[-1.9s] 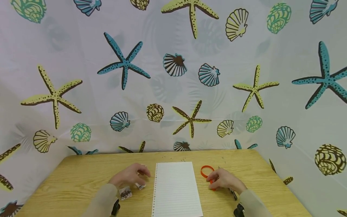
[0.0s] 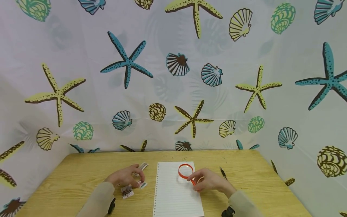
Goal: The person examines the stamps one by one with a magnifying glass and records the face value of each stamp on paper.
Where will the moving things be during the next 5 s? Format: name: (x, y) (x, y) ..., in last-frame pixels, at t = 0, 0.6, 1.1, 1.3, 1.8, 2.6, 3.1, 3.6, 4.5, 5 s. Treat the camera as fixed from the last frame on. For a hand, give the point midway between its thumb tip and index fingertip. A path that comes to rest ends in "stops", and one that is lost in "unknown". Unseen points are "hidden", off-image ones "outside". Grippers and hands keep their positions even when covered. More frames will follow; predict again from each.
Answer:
red magnifying glass: (187, 173) (178, 172) (172, 172) (169, 174) (162, 177) (155, 179) (151, 180) (150, 181) (148, 185) (148, 185)
right hand: (180, 177) (174, 177) (170, 175) (167, 176) (162, 178) (157, 179) (154, 180) (153, 180) stops

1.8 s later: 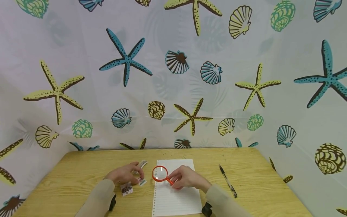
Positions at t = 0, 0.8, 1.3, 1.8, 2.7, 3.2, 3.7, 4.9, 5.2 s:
red magnifying glass: (161, 175) (155, 176) (151, 178) (149, 178) (148, 182) (147, 182) (148, 182) (158, 178) (161, 177)
right hand: (162, 176) (156, 177) (153, 177) (152, 177) (151, 180) (151, 180) (152, 180) (161, 181) (163, 180)

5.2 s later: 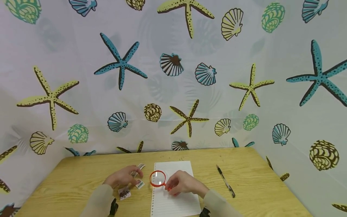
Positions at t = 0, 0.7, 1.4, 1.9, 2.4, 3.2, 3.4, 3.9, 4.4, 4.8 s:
red magnifying glass: (159, 180) (174, 177) (186, 173) (195, 171) (203, 171) stops
left hand: (135, 173) (139, 163) (150, 167) (152, 172) (152, 174) (152, 177) stops
right hand: (160, 183) (169, 180) (177, 176) (185, 175) (191, 174) (194, 173) (193, 173) (194, 174) (193, 174) (195, 171)

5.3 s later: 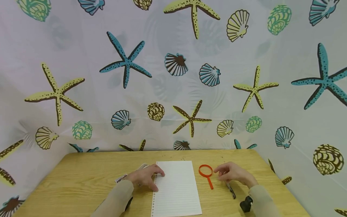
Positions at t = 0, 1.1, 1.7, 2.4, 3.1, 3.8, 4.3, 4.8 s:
black and clear pen: (228, 186) (227, 183) (228, 181) (229, 181) (225, 180) (211, 178) (205, 177) (199, 173)
right hand: (203, 168) (208, 171) (209, 171) (210, 171) (206, 167) (194, 165) (190, 162) (186, 165)

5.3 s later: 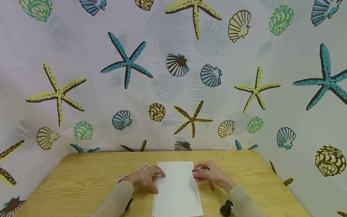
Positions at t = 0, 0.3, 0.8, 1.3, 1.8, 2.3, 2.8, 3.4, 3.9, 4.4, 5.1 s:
black and clear pen: (201, 169) (200, 166) (196, 168) (188, 169) (181, 169) (177, 171) stops
right hand: (182, 166) (180, 164) (176, 162) (167, 164) (161, 168) (158, 170) stops

